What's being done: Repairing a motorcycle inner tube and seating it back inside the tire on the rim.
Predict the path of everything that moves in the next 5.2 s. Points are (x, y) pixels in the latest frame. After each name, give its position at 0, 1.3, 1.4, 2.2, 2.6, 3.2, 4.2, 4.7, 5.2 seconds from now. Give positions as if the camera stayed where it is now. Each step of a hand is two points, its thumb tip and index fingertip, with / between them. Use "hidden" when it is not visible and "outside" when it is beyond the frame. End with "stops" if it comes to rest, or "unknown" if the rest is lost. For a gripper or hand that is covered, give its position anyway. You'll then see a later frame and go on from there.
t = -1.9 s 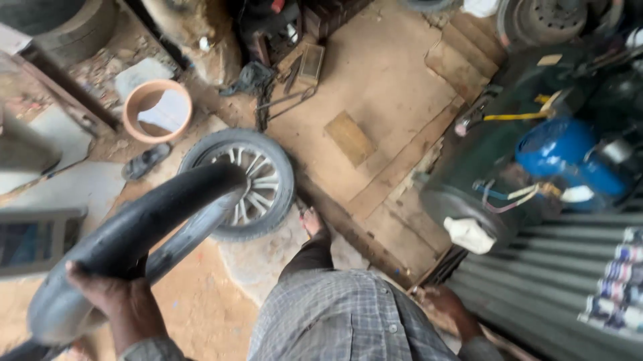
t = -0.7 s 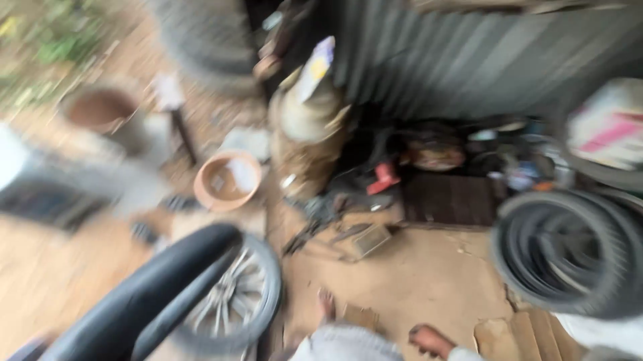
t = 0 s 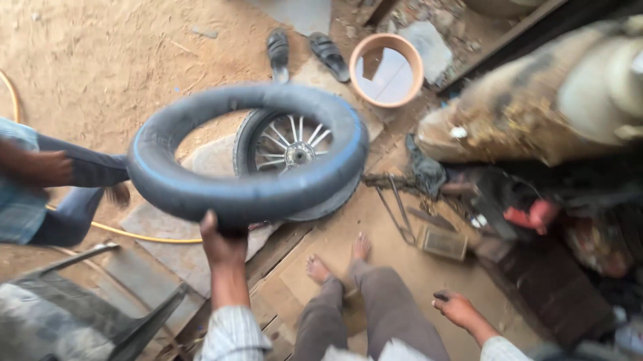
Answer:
black inner tube with blue stripe: (246, 199) (281, 237) (279, 236) (282, 237) (278, 242) (243, 264) stops
dirty brown rag: (387, 182) (387, 182) (387, 182) (387, 182) (387, 182) (387, 182) (382, 163) (406, 155) (283, 233)
small dark valve tool: (441, 297) (351, 128) (345, 135) (332, 169) (336, 162) (277, 197) (276, 194) hidden hidden
left hand: (211, 212)/(218, 190) (244, 211)/(233, 218) (252, 215)/(247, 221) (272, 218)/(274, 215) (246, 221)/(252, 220) (267, 187)/(264, 186) (270, 185)/(266, 182) (280, 186)/(285, 179) (257, 198)/(287, 173)
right hand: (432, 301)/(434, 294) (339, 140)/(351, 120) (335, 147)/(344, 128) (325, 180)/(329, 162) (331, 172)/(333, 155) (415, 149)/(420, 140) (395, 171)/(411, 160) (417, 144)/(422, 144) (292, 217)/(291, 209)

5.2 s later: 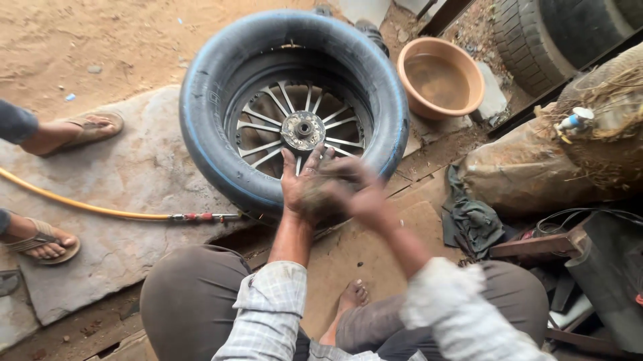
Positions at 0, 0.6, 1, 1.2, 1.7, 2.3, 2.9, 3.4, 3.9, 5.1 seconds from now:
dirty brown rag: (321, 194) (348, 175) (282, 213) (289, 184) (273, 216) (301, 162) (300, 168) (287, 174) (301, 174) (323, 171)
left hand: (282, 152)/(323, 145) (276, 168)/(342, 157) (253, 184)/(300, 164) (254, 187)/(306, 162) (249, 162)/(303, 146) (254, 163)/(306, 149) (275, 165)/(314, 150) (291, 163)/(287, 153) (304, 167)/(290, 144) (290, 160)/(344, 158)
right hand: (330, 184)/(331, 175) (342, 140)/(340, 138) (286, 207)/(276, 192) (297, 171)/(290, 159) (280, 214)/(267, 191) (310, 153)/(304, 142) (306, 150)/(298, 141) (356, 136)/(314, 133) (333, 150)/(280, 163) (329, 168)/(320, 158)

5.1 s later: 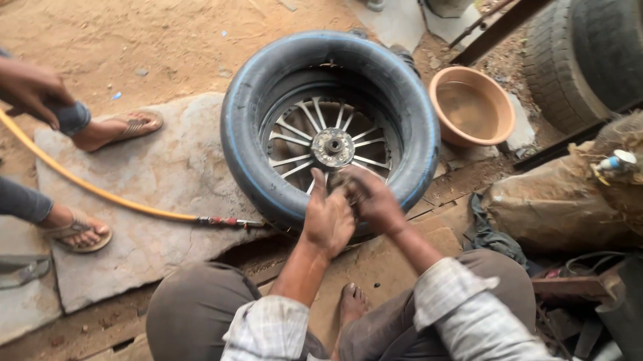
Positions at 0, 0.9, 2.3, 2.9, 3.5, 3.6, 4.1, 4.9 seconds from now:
black inner tube with blue stripe: (296, 206) (321, 212) hidden (344, 223) (351, 236) (352, 234) (350, 221) (347, 214)
small dark valve tool: hidden hidden hidden hidden hidden hidden (343, 167) (329, 182)
left hand: (312, 172)/(364, 173) (292, 186)/(252, 206) unknown
right hand: (348, 182)/(340, 171) (345, 356)/(308, 344) (358, 341)/(336, 321) (356, 304)/(337, 287) (429, 167)/(427, 165) (447, 169)/(445, 168) (343, 163)/(341, 159) (330, 182)/(325, 177)

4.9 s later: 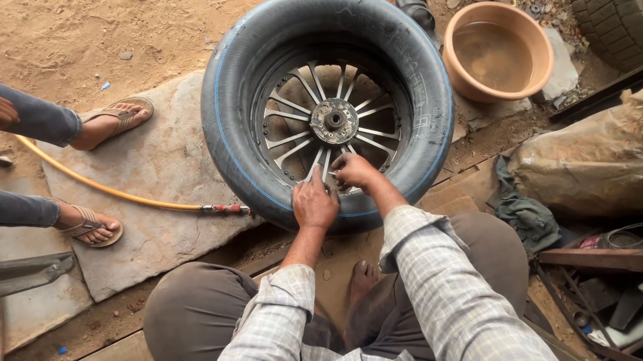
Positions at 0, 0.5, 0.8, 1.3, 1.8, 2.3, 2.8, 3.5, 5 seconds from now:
left hand: (333, 189)/(316, 165) (332, 186)/(326, 184) (332, 186)/(324, 188) (332, 182)/(321, 182) (331, 183)/(320, 176) (327, 186)/(310, 169) (321, 182)/(311, 168) (327, 184)/(310, 168) (334, 185)/(315, 168)
right hand: (335, 173)/(330, 167) (329, 174)/(329, 171) (327, 173)/(328, 167) (324, 168)/(331, 173) (321, 172)/(331, 175) (322, 173)/(327, 175) (322, 175)/(321, 169) (327, 178)/(328, 170) (330, 168)/(330, 173)

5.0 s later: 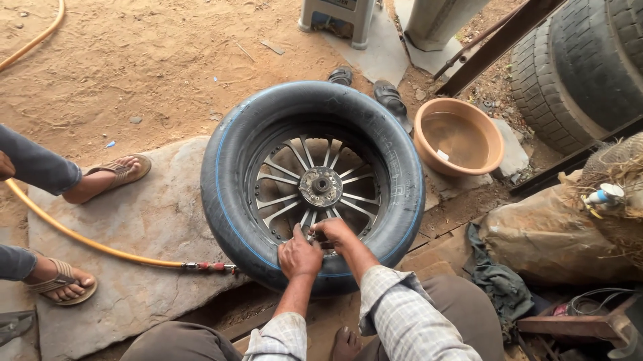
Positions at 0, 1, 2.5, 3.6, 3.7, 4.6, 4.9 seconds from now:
black inner tube with blue stripe: (335, 271) (322, 270) (299, 271) (290, 218) (293, 189) (271, 208) (301, 251)
small dark valve tool: (314, 232) (323, 219) hidden hidden hidden hidden hidden
left hand: (314, 241)/(297, 224) (288, 228)/(271, 213) unknown
right hand: (311, 225)/(311, 229) (321, 215)/(319, 217) (404, 188)/(411, 186) (417, 145)/(435, 126) (423, 140)/(444, 116) (421, 139)/(393, 140) (407, 164)/(400, 171)

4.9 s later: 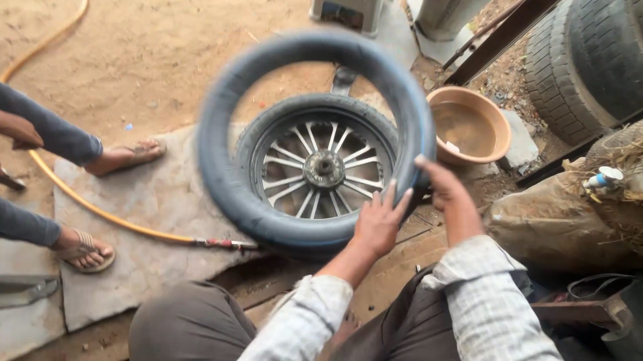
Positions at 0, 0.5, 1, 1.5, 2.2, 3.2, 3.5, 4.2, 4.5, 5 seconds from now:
black inner tube with blue stripe: (313, 236) (337, 240) (331, 246) (320, 223) (300, 43) (294, 187) (290, 185) (288, 184) (290, 179) (278, 171)
left hand: (390, 223)/(408, 188) (263, 188)/(256, 181) (224, 197)/(234, 205) (238, 179)/(249, 178) (127, 23)/(147, 31) (221, 164)/(218, 171) (216, 156)/(227, 161) (233, 145)/(249, 146) (242, 129)/(254, 130) (228, 148)/(249, 145)
right hand: (421, 154)/(413, 162) (385, 202)/(397, 200) (398, 205)/(405, 192) (427, 172)/(432, 171) (406, 103)/(461, 40) (333, 204)/(335, 163) (326, 205)/(322, 161) (329, 199)/(325, 174) (339, 198)/(335, 176) (310, 260)/(315, 172)

